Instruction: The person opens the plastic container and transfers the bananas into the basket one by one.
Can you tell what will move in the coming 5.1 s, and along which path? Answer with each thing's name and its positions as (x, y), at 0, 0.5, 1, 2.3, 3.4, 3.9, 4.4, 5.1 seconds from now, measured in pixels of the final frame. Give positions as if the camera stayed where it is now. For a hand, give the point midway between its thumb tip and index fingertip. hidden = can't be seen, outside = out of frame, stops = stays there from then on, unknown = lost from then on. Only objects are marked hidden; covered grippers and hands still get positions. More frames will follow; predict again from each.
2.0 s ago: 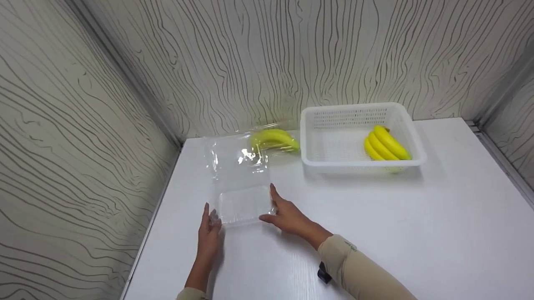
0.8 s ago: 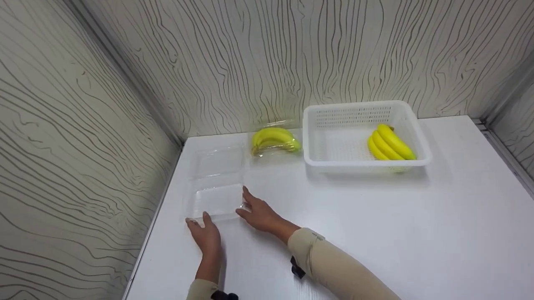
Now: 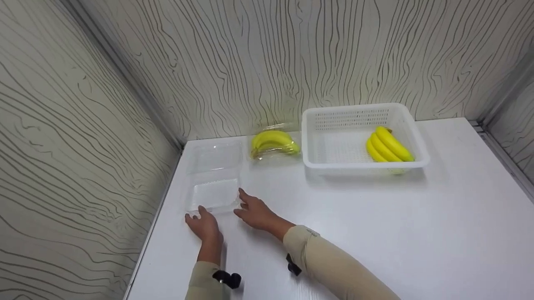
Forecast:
clear plastic clamshell container: (214, 183) (214, 177) (212, 173) (207, 171) stops
clear plastic clamshell container: (275, 142) (275, 142) (275, 142) (275, 142) (275, 142) (275, 143) (273, 152) (275, 177)
yellow banana bunch: (275, 139) (275, 139) (275, 139) (275, 139) (275, 139) (275, 139) (273, 147) (274, 171)
left hand: (197, 217) (198, 207) (196, 203) (269, 216) (260, 170) (260, 163) (259, 172) (259, 203)
right hand: (244, 206) (254, 209) (280, 209) (306, 205) (299, 170) (300, 164) (300, 173) (306, 205)

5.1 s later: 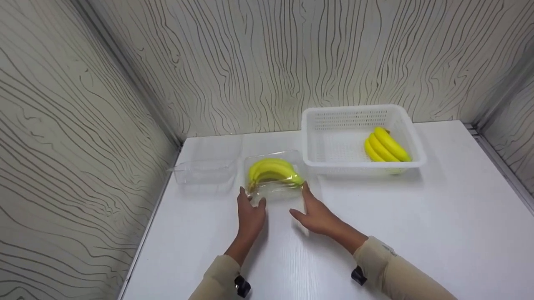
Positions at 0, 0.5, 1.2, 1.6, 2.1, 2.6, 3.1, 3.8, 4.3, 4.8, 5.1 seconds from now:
clear plastic clamshell container: (275, 174) (280, 194) (281, 197) (283, 195) (282, 194) (282, 194) (283, 194) (283, 197) stops
yellow banana bunch: (274, 168) (279, 185) stops
left hand: (258, 200) (258, 219) (264, 216) (269, 211) stops
right hand: (305, 203) (314, 227) (320, 212) (302, 202) stops

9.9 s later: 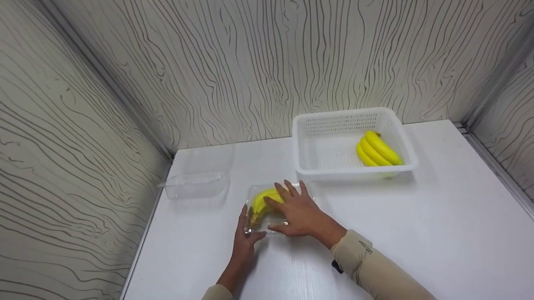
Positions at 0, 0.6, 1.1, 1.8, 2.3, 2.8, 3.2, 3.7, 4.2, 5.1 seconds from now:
right hand: (273, 219) (261, 220) (261, 218) (261, 218) (263, 219) (284, 221) (294, 221) (293, 218) stops

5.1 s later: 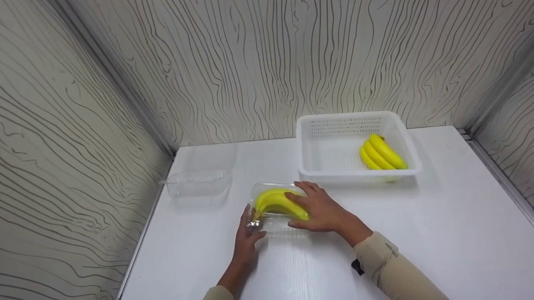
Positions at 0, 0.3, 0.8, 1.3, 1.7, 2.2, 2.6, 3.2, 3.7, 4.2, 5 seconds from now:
yellow banana bunch: (279, 200) (279, 200) (279, 200) (279, 200) (279, 200) (279, 200) (279, 200) (279, 200) (279, 200) (279, 200) (282, 218)
right hand: (293, 216) (294, 214) (293, 213) (294, 212) (294, 209) (295, 210) (296, 204) (303, 176) (318, 156) (317, 164) (295, 222)

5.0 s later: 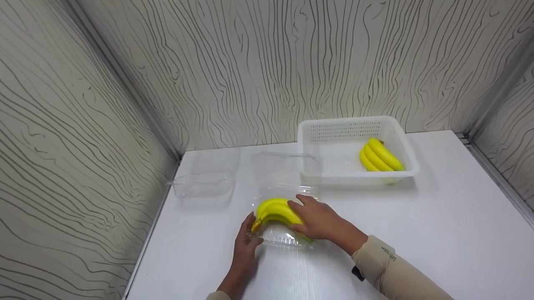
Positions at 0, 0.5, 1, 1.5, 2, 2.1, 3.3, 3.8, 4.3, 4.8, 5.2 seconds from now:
clear plastic clamshell container: (284, 207) (274, 205) (269, 199) (270, 203) stops
yellow banana bunch: (281, 211) (274, 207) (268, 205) (267, 203) (267, 201) (267, 201) (267, 194) (282, 178) (309, 156) (331, 137) (333, 140)
left hand: (265, 232) (259, 230) (254, 230) (256, 223) stops
right hand: (296, 222) (289, 218) (282, 213) (280, 212) (281, 210) (281, 210) (282, 203) (298, 188) (328, 166) (350, 148) (350, 150)

